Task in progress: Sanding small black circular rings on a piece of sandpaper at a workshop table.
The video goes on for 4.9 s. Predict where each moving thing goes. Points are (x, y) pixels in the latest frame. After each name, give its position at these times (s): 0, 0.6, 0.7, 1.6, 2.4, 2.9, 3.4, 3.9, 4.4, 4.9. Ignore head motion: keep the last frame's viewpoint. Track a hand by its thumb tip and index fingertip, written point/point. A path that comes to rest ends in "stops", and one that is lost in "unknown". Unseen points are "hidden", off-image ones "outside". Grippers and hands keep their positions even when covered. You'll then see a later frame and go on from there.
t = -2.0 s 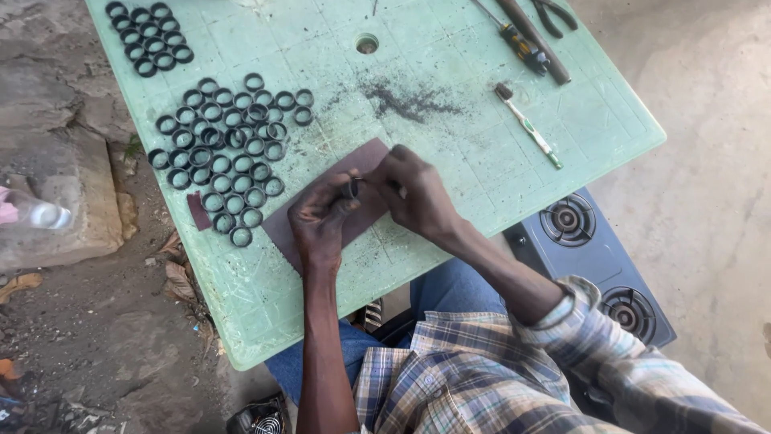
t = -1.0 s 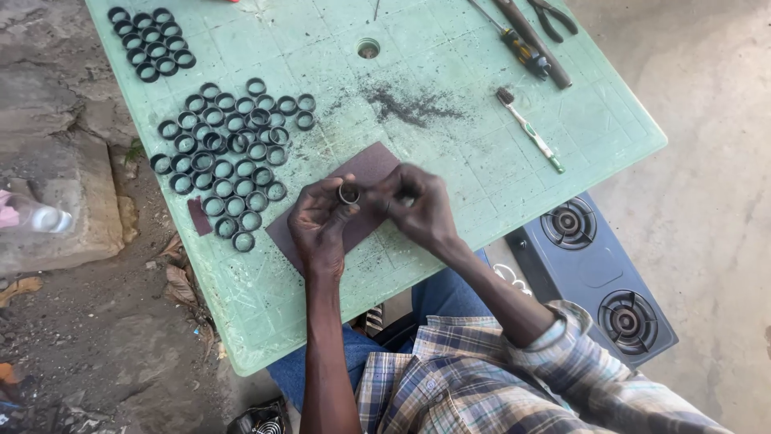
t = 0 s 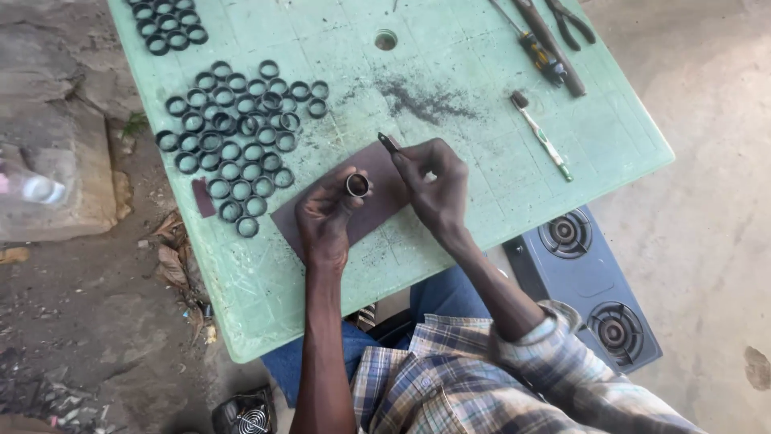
small black ring: (358, 184) (351, 183) (354, 185) (364, 190) (368, 191) (367, 187) (364, 191) (373, 193) (370, 190) (364, 189)
small metal blade: (388, 143) (392, 146) (390, 165) (369, 196) (373, 197) hidden hidden hidden (381, 189) (372, 196)
left hand: (362, 197)/(351, 172) (353, 195)/(347, 168) (357, 198)/(346, 170) (369, 202)/(356, 181) (375, 202)/(364, 183) (367, 199)/(358, 177) (375, 205)/(365, 178) (379, 206)/(371, 180) (374, 203)/(369, 176) (372, 201)/(363, 177)
right hand: (399, 158)/(406, 160) (402, 159)/(409, 154) (403, 178)/(406, 170) (384, 199)/(378, 202) (387, 202)/(383, 204) (390, 193)/(382, 184) (394, 202)/(385, 196) (391, 201)/(392, 195) (399, 196)/(389, 193) (385, 205)/(379, 202)

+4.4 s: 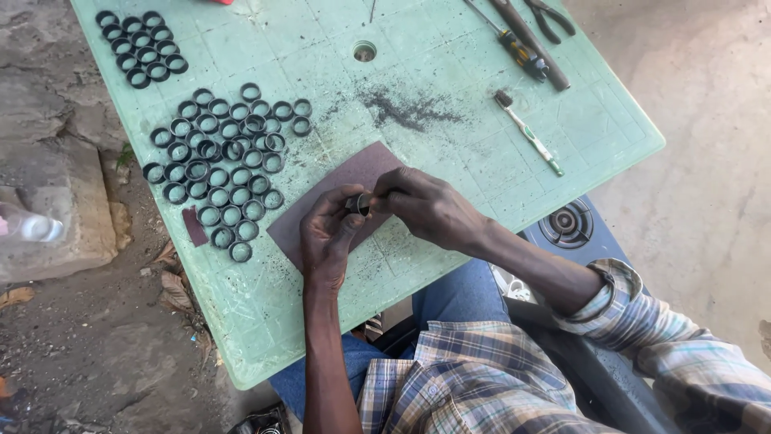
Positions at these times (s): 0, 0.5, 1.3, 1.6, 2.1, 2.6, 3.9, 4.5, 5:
small black ring: (360, 204) (354, 203) (357, 207) (359, 207) (362, 207) (363, 209) (342, 203) (348, 205) (279, 155)
small metal blade: (370, 201) (362, 209) (370, 215) (371, 204) (373, 212) hidden (367, 179) (364, 172) (416, 140)
left hand: (364, 217)/(358, 189) (363, 214)/(352, 190) (366, 219)/(354, 194) (369, 220)/(357, 195) (368, 217)/(358, 198) (368, 221)/(355, 188) (348, 209)/(329, 201) (352, 216)/(333, 197) (285, 169)/(269, 143)
right hand: (389, 207)/(379, 205) (377, 217)/(370, 214) (384, 209)/(381, 213) (379, 211)/(381, 209) (385, 208)/(381, 215) (378, 206)/(383, 211) (385, 191)/(392, 195) (380, 185)/(385, 181) (427, 151)/(432, 151)

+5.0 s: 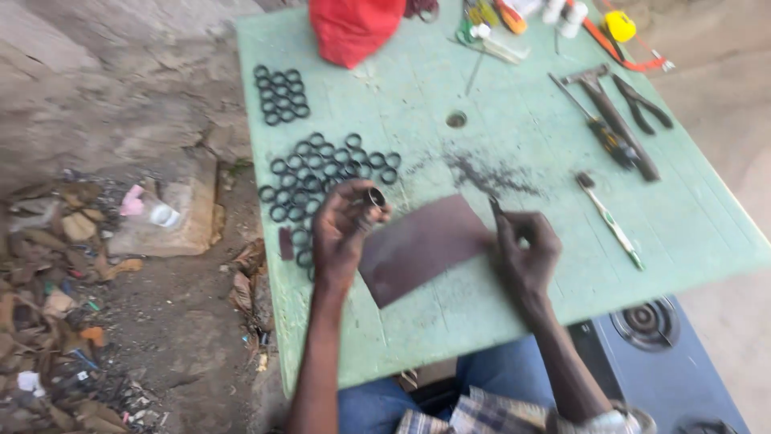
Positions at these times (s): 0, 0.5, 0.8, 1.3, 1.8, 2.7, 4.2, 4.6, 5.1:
small black ring: (375, 198) (277, 54) (279, 70) (279, 74) (283, 54) stops
small black ring: (393, 160) (393, 160) (393, 160) (393, 160) (393, 160) (431, 170) hidden hidden hidden
small metal blade: (495, 207) (498, 210) (498, 226) (500, 226) (485, 207) (538, 261) stops
maroon sandpaper sheet: (425, 248) (425, 248) (425, 248) (425, 248) (425, 248) (425, 248) (423, 247) (426, 246) (447, 242)
left hand: (377, 210)/(369, 187) (267, 61)/(283, 46) (261, 78)/(285, 62) (261, 82)/(285, 64) (320, 121)/(326, 107) (420, 168)/(420, 159) (462, 242)/(438, 210) (433, 296)/(370, 253) (407, 236)/(419, 211)
right hand: (503, 219)/(507, 219) (504, 228)/(508, 226) (505, 244)/(510, 245) (508, 242)/(512, 246) (494, 222)/(492, 221) (533, 225)/(537, 211) (474, 222)/(478, 207) (487, 219)/(494, 209) (528, 192)/(519, 179)

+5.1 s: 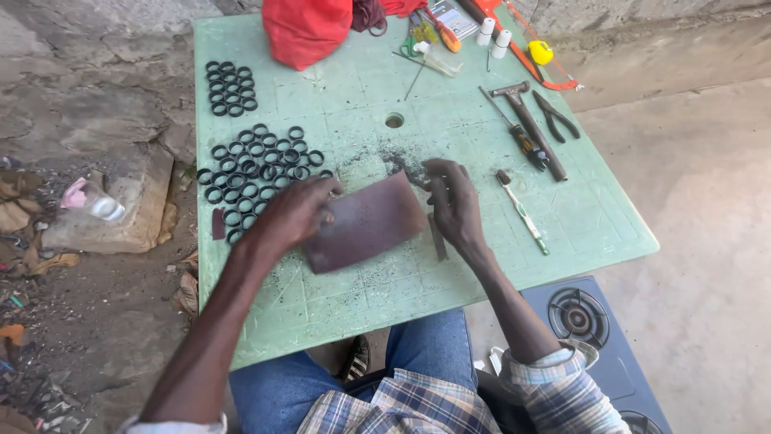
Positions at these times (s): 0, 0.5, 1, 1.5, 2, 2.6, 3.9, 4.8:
maroon sandpaper sheet: (364, 224) (355, 195) (367, 197) (377, 204) (403, 222) (403, 216) (411, 237) (409, 236)
left hand: (327, 217)/(341, 195) (381, 165)/(395, 158) (336, 140)/(353, 140) (370, 168)/(382, 129) (391, 185)/(385, 163) (385, 181)/(390, 154) (395, 193)/(392, 165) (394, 190)/(399, 171)
right hand: (433, 178)/(427, 169) (401, 213)/(404, 200) (399, 201)/(395, 219) (430, 197)/(426, 181) (397, 166)/(399, 154) (399, 166)/(400, 154) (397, 180)/(402, 163) (401, 189)/(404, 178)

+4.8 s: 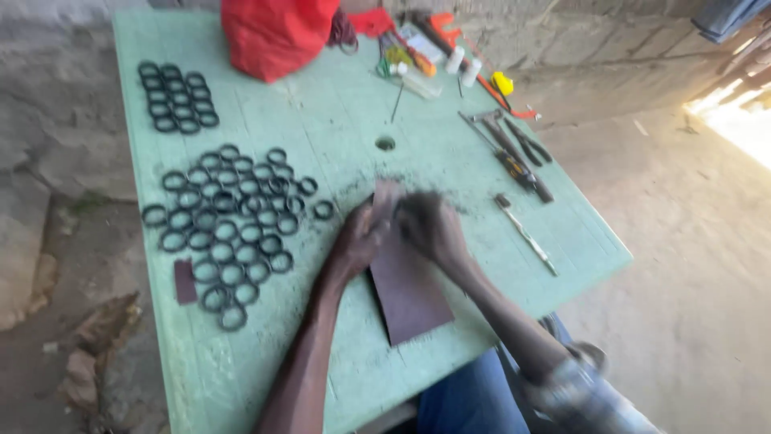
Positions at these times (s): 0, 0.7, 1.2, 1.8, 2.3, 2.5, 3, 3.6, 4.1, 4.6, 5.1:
small black ring: hidden hidden hidden hidden (401, 195) (398, 196) (396, 194) (392, 203) (391, 209) (388, 217) (390, 223)
maroon sandpaper sheet: (407, 265) (408, 253) (406, 256) (395, 257) (392, 248) (398, 251) (412, 255) (405, 258) (404, 264) (401, 267) (401, 274)
left hand: (390, 218)/(388, 198) (392, 221)/(382, 192) (384, 220)/(389, 185) (384, 222)/(384, 183) (381, 208)/(376, 168) (382, 210)/(375, 170) (389, 205)/(390, 188) (385, 212)/(394, 195) (386, 218)/(393, 196) (379, 216)/(385, 202) (379, 215)/(388, 201)
right hand: (404, 218)/(406, 206) (408, 189)/(417, 189) (396, 203)/(401, 198) (411, 182)/(407, 175) (400, 192)/(395, 185) (398, 192)/(398, 187) (396, 200)/(406, 191) (397, 201)/(399, 194) (397, 200)/(403, 198) (398, 209)/(401, 212) (393, 232)/(398, 214)

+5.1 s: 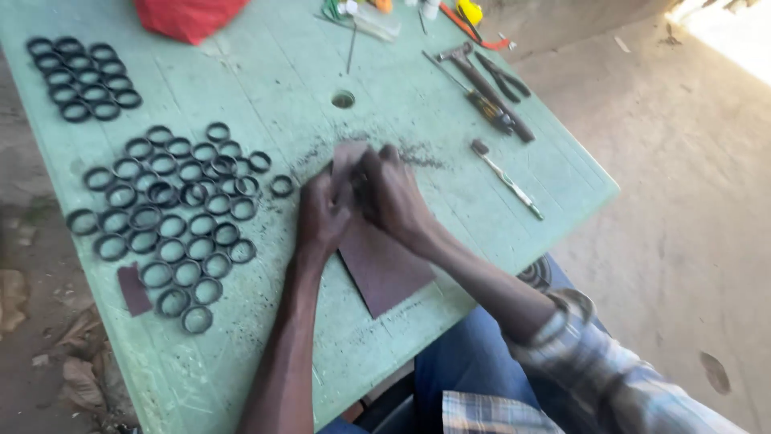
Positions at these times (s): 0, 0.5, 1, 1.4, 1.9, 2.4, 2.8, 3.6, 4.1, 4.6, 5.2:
small black ring: (359, 178) (359, 172) (363, 149) (364, 148) (360, 145) (355, 141) (352, 166) (360, 156) (359, 138) (360, 145) (370, 182)
maroon sandpaper sheet: (378, 234) (373, 226) (372, 217) (374, 217) (372, 213) (374, 211) (376, 223) (374, 220) (372, 216) (372, 224) (357, 255)
left hand: (344, 171)/(352, 153) (342, 169)/(348, 140) (342, 171)/(343, 155) (341, 172)/(338, 147) (334, 171)/(330, 152) (342, 169)/(338, 140) (340, 171)/(345, 146) (342, 177)/(342, 152) (342, 177)/(343, 148) (343, 187)/(343, 181) (341, 206)/(322, 172)
right hand: (364, 188)/(367, 167) (365, 175)/(363, 164) (365, 151)/(362, 142) (362, 142)/(361, 140) (347, 154)/(332, 129) (359, 133)/(356, 134) (357, 160)/(361, 161) (364, 151)/(371, 154) (362, 130)/(368, 139) (365, 141)/(364, 141) (372, 175)/(369, 176)

